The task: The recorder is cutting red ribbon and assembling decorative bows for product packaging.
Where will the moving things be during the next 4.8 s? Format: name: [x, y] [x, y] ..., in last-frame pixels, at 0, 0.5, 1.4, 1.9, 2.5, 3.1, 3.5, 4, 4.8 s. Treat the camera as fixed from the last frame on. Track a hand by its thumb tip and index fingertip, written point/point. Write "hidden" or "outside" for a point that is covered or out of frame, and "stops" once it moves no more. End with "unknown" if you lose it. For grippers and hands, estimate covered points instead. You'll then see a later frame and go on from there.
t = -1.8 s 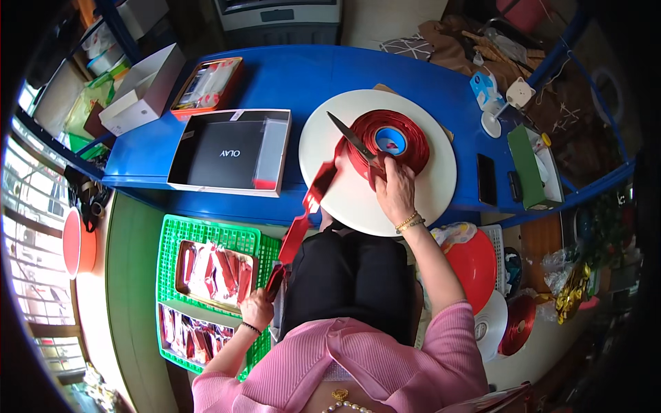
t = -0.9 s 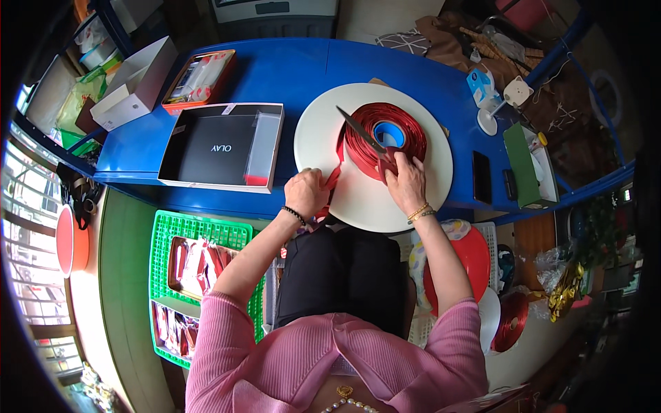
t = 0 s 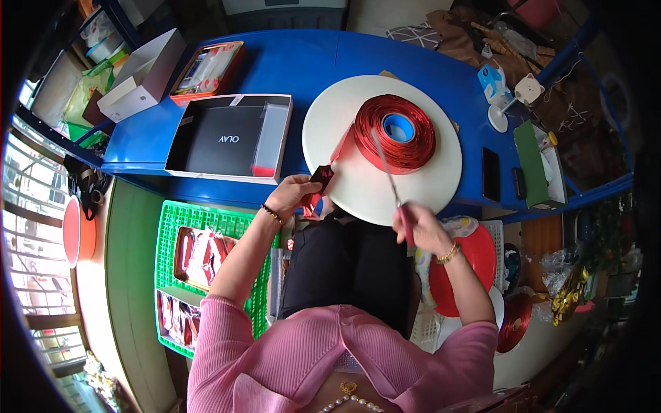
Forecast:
red-handled scissors: [397, 198] [349, 213] [398, 130] [403, 134] stops
strip of red ribbon: [314, 192] [311, 195] [293, 186] [278, 191] [310, 212] [255, 164] [244, 194] [283, 181] [241, 168]
left hand: [318, 184]/[319, 186] [316, 186]/[320, 187] [295, 178]/[299, 174] [266, 171]/[274, 166] [322, 244]/[328, 193] [244, 119]/[269, 153] [188, 105]/[218, 126] [296, 177]/[309, 181] [220, 150]/[259, 156]
right hand: [394, 224]/[395, 220] [358, 238]/[365, 242] [411, 149]/[420, 138] [292, 235]/[298, 225] [316, 215]/[317, 205] [270, 232]/[282, 206] [290, 250]/[284, 238] [297, 207]/[307, 165] [291, 215]/[282, 195]

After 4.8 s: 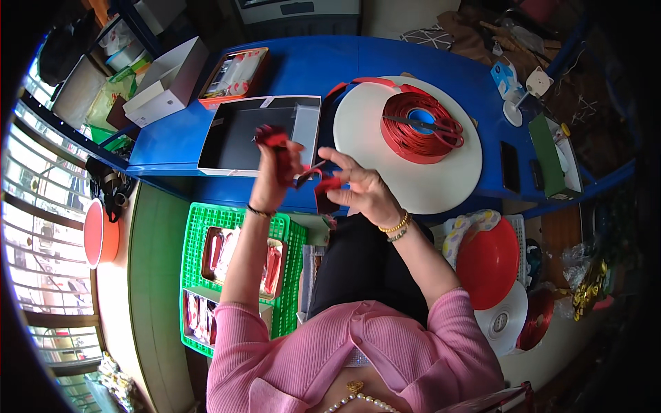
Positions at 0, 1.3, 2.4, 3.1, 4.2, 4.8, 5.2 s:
strip of red ribbon: [283, 157] [262, 171] [292, 176] [330, 182] [365, 273] [365, 286] [362, 278]
left hand: [261, 141]/[297, 149] [248, 133]/[261, 147] [274, 176]/[300, 157] [331, 186]/[346, 181] [369, 264]/[376, 256] [372, 274]/[378, 273] [367, 264]/[375, 264]
right hand: [332, 201]/[325, 180] [317, 225]/[312, 217] [331, 196]/[317, 177] [385, 168]/[351, 174] [363, 258]/[367, 243] [367, 264]/[363, 258] [366, 258]/[359, 245]

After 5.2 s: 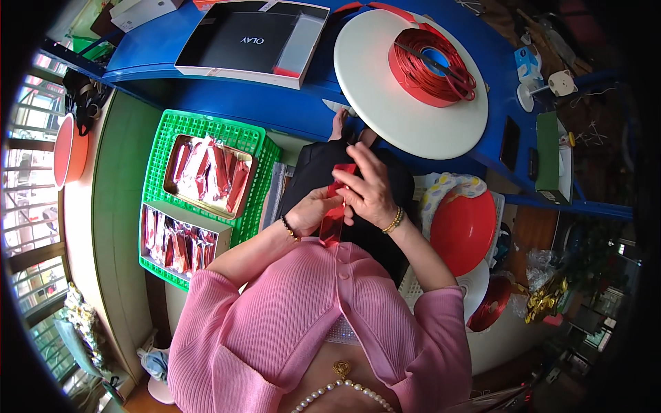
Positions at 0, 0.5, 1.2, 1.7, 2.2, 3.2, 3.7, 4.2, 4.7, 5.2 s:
strip of red ribbon: [335, 212] [338, 193] [329, 200] [327, 202] [325, 205] [332, 212] [327, 197] [320, 172] [329, 166] [324, 162]
left hand: [342, 197]/[351, 198] [346, 191]/[353, 193] [341, 192]/[348, 188] [337, 170]/[339, 154] [339, 201]/[347, 196] [344, 204]/[349, 208] [337, 184]/[343, 188] [316, 150]/[326, 152] [323, 145]/[333, 144] [312, 135]/[321, 135]
right hand: [343, 189]/[339, 172] [349, 177]/[350, 171] [349, 170]/[353, 171] [339, 148]/[344, 148] [341, 177]/[343, 173] [346, 188]/[338, 180] [336, 184]/[341, 161] [331, 191]/[325, 193] [333, 177]/[332, 184] [321, 181]/[333, 168]

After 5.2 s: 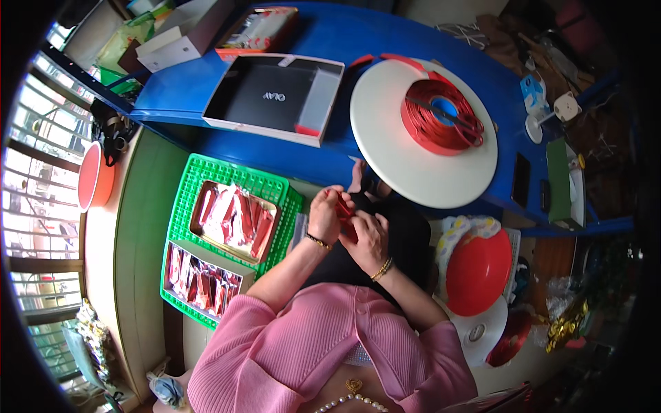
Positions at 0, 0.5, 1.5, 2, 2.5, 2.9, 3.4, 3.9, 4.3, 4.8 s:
strip of red ribbon: [344, 215] [342, 177] [370, 186] [369, 173] [368, 173] [370, 178] [354, 189] [349, 187] [344, 192] [346, 199]
small clear plastic bag: hidden hidden [303, 89] [339, 139] [345, 141] [348, 157] [346, 169] [346, 180] [343, 187] [346, 199]
left hand: [333, 189]/[340, 189] [326, 147]/[330, 149] [295, 103]/[295, 102] [332, 131]/[333, 137] [354, 154]/[357, 156] [359, 178]/[362, 185] [337, 148]/[350, 153] [358, 180]/[370, 187] [349, 185]/[361, 187] [349, 198]/[364, 202]
right hand: [341, 232]/[352, 220] [344, 193]/[349, 190] [374, 207]/[381, 204] [374, 193]/[381, 191] [370, 192]/[376, 192] [373, 199]/[379, 197] [355, 225]/[369, 196] [366, 214]/[363, 206] [362, 214]/[359, 208] [365, 222]/[373, 207]

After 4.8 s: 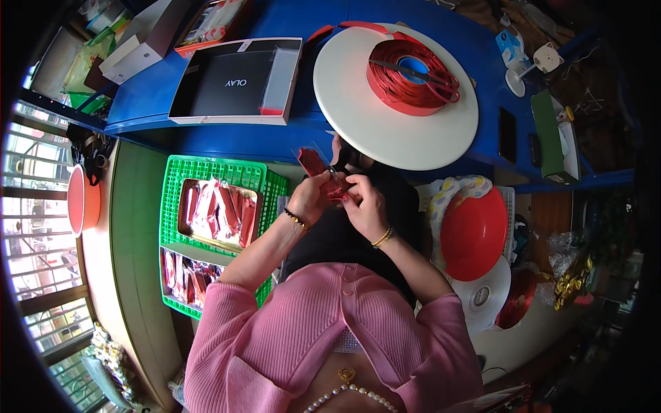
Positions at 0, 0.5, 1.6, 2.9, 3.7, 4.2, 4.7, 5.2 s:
strip of red ribbon: [321, 173] [328, 171] [343, 189] [322, 194] [317, 202] [317, 197] [192, 206] hidden
small clear plastic bag: [321, 173] [329, 174] [343, 191] [322, 194] [317, 202] [317, 197] [192, 206] hidden
left hand: [325, 172]/[341, 175] [331, 168]/[345, 176] [333, 213]/[335, 214] [314, 229]/[322, 222] [319, 231]/[315, 231] [328, 223]/[313, 224] [199, 224]/[198, 225] [240, 97]/[236, 82]
right hand: [343, 194]/[350, 178] [343, 205]/[341, 210] [340, 226]/[347, 225] [336, 231]/[331, 225] [332, 224]/[336, 226] [330, 216]/[345, 217] [437, 104]/[440, 100] [447, 97]/[446, 88]

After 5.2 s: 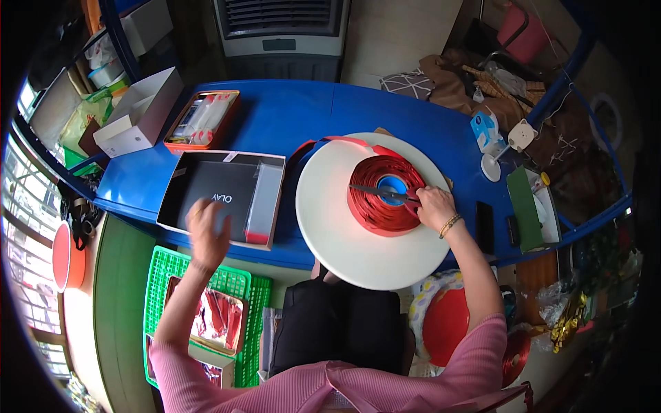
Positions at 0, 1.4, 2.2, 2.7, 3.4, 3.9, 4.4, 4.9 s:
red-handled scissors: [393, 195] [410, 223] [379, 221] [376, 210] [371, 201] [367, 207] [381, 199] [396, 194]
left hand: [225, 218]/[221, 204] [243, 345]/[241, 340] [331, 203]/[319, 194] [282, 262]/[282, 259] [304, 254]/[293, 228] [292, 243]/[291, 238] [300, 278]/[302, 268] [308, 271]/[314, 270]
right hand: [423, 207]/[422, 198] [400, 251]/[406, 247] [380, 245]/[389, 240] [378, 236]/[390, 231] [385, 228]/[392, 211] [381, 232]/[388, 216] [386, 223]/[398, 216] [397, 217]/[409, 210]

